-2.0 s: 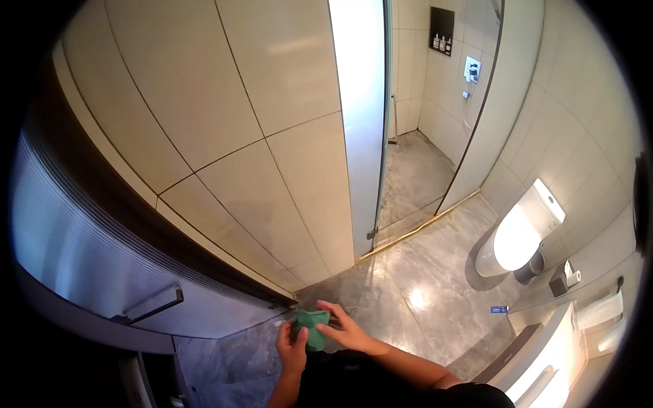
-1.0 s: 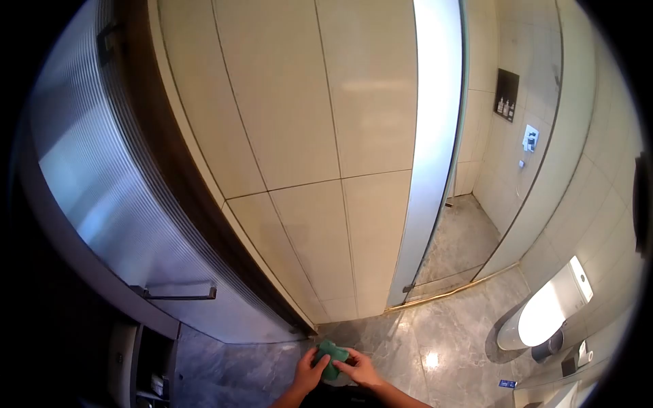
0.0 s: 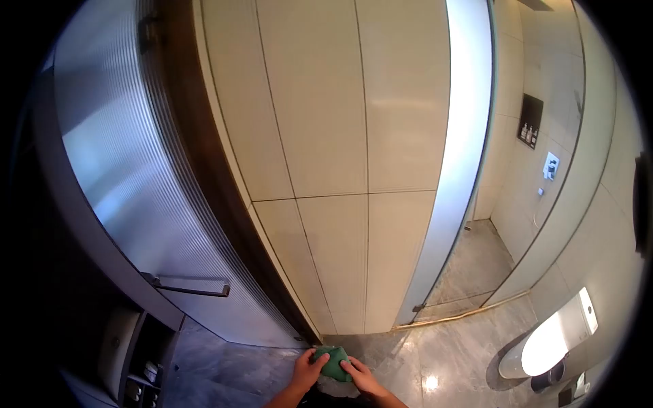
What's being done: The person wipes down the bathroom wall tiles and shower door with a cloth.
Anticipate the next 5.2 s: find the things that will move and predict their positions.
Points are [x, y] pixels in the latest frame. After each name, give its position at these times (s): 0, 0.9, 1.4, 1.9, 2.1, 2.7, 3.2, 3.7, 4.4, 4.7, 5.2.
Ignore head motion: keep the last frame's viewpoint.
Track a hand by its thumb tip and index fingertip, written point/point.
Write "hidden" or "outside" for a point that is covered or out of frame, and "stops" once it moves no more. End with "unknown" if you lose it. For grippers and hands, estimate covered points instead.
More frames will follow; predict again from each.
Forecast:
green cleaning cloth: [334, 363] [346, 369] [344, 374] [339, 381] [341, 377] [332, 368] [334, 368] [337, 368] [338, 366] [343, 373] [344, 372]
left hand: [327, 355]/[325, 353] [332, 373]/[331, 360] [329, 372]/[333, 360] [318, 376]/[324, 369] [324, 364]/[327, 354] [331, 363]/[333, 353] [331, 365]/[331, 353] [336, 372]/[334, 359] [330, 361]/[328, 351] [329, 356]/[328, 359] [322, 355]/[323, 350]
right hand: [343, 364]/[338, 359] [360, 363]/[345, 365] [356, 367]/[338, 369] [351, 380]/[335, 379] [354, 376]/[337, 375] [341, 371]/[335, 363] [350, 364]/[341, 359] [353, 362]/[344, 364] [346, 370]/[345, 365] [350, 371]/[347, 362] [350, 371]/[350, 368]

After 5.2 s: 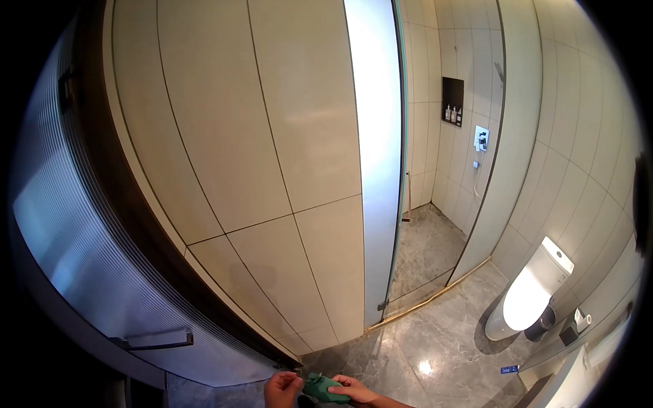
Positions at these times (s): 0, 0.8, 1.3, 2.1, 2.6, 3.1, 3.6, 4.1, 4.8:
left hand: [298, 379]/[296, 373] [295, 379]/[291, 374] [301, 382]/[299, 373] [298, 379]/[296, 372] [282, 374]/[278, 371] [308, 385]/[312, 383] [312, 387]/[310, 379] [312, 388]/[309, 380] [301, 385]/[303, 379]

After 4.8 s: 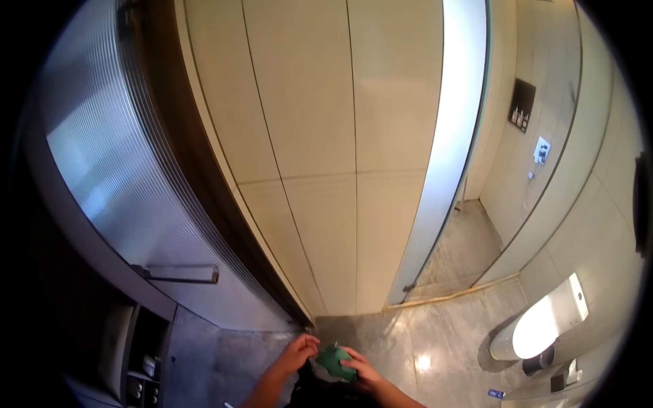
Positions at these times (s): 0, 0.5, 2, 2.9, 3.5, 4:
green cleaning cloth: [337, 361] [326, 358] [293, 203] [259, 164] [286, 193] [303, 235]
left hand: [315, 348]/[319, 342] [321, 346]/[322, 340] [297, 268]/[275, 252] [291, 271]/[272, 252] stops
right hand: [342, 362]/[335, 350] [339, 353]/[329, 347] [299, 217]/[291, 209] [257, 187]/[249, 179] [295, 209]/[287, 201] [307, 244]/[302, 239]

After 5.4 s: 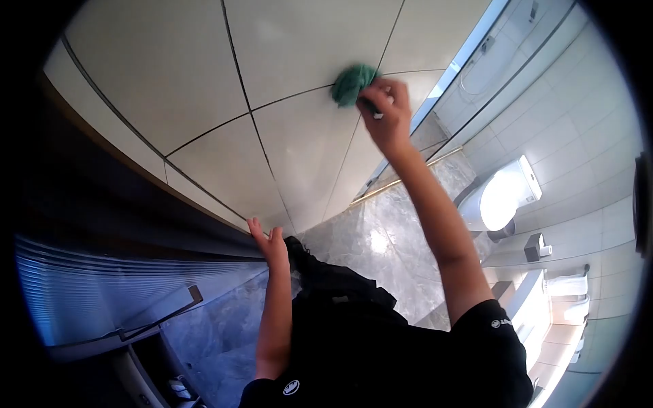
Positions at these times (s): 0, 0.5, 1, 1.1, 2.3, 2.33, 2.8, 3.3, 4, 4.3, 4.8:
green cleaning cloth: [355, 86] [351, 116] [443, 89] [439, 90] [300, 136] [318, 130] [409, 116] [229, 202] [367, 231] [376, 249] hidden
left hand: [277, 228]/[249, 219] [277, 227]/[246, 220] [265, 213]/[247, 207] [265, 210]/[246, 203] [261, 214]/[246, 201] [262, 216]/[246, 202] [265, 215]/[242, 204] [264, 220]/[250, 202] [298, 289]/[289, 279] [290, 331]/[285, 330] [327, 323]/[321, 322]
right hand: [359, 106]/[359, 98] [354, 132]/[359, 122] [438, 88]/[449, 86] [436, 90]/[447, 88] [296, 157]/[306, 140] [312, 149]/[326, 132] [401, 122]/[416, 116] [241, 215]/[238, 205] [365, 239]/[368, 227] [378, 258]/[379, 248] [396, 262]/[401, 260]

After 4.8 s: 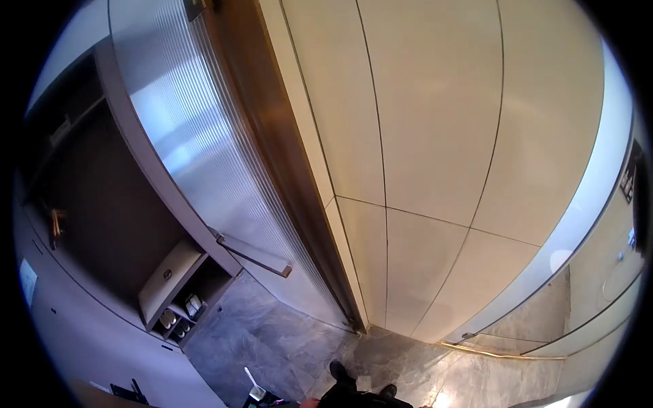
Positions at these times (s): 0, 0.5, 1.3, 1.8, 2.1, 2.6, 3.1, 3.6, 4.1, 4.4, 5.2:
green cleaning cloth: hidden hidden hidden [441, 392] [474, 351] [548, 276] [555, 242] [542, 255] [556, 215] [598, 125] [601, 69]
left hand: [325, 380]/[324, 377] [329, 380]/[328, 377] [342, 389]/[342, 385] [347, 386]/[348, 385] [355, 374]/[355, 373] [420, 330]/[421, 329] [422, 347]/[422, 346] [467, 338]/[467, 334] [517, 283]/[512, 269] [529, 265]/[524, 245] [534, 241]/[522, 227]
right hand: [414, 398]/[419, 401] [418, 386]/[423, 387] outside [436, 395]/[448, 389] [482, 354]/[486, 345] [552, 278]/[557, 270] [548, 241]/[562, 238] [535, 270]/[544, 260] [550, 229]/[560, 217] [594, 132]/[602, 115] [602, 89]/[602, 66]

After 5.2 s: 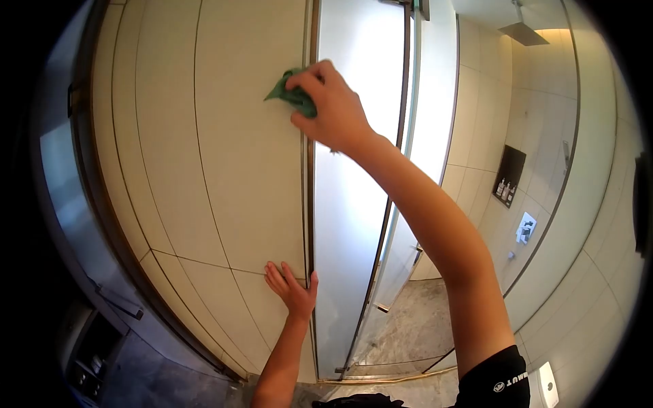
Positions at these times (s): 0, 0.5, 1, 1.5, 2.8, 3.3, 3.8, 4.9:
green cleaning cloth: [294, 92] [286, 190] [291, 238] [281, 171] [226, 233] [250, 254] [286, 319] outside
left hand: [313, 273]/[283, 261] [308, 272]/[281, 261] [310, 272]/[283, 259] [311, 273]/[283, 261] [314, 308]/[304, 284] [287, 340]/[286, 321] [268, 336]/[262, 319] [77, 357]/[78, 371]
right hand: [299, 111]/[294, 88] [280, 202]/[285, 199] [287, 257]/[290, 254] [276, 184]/[275, 175] [228, 245]/[225, 241] [258, 273]/[249, 265] [286, 328]/[280, 325] outside

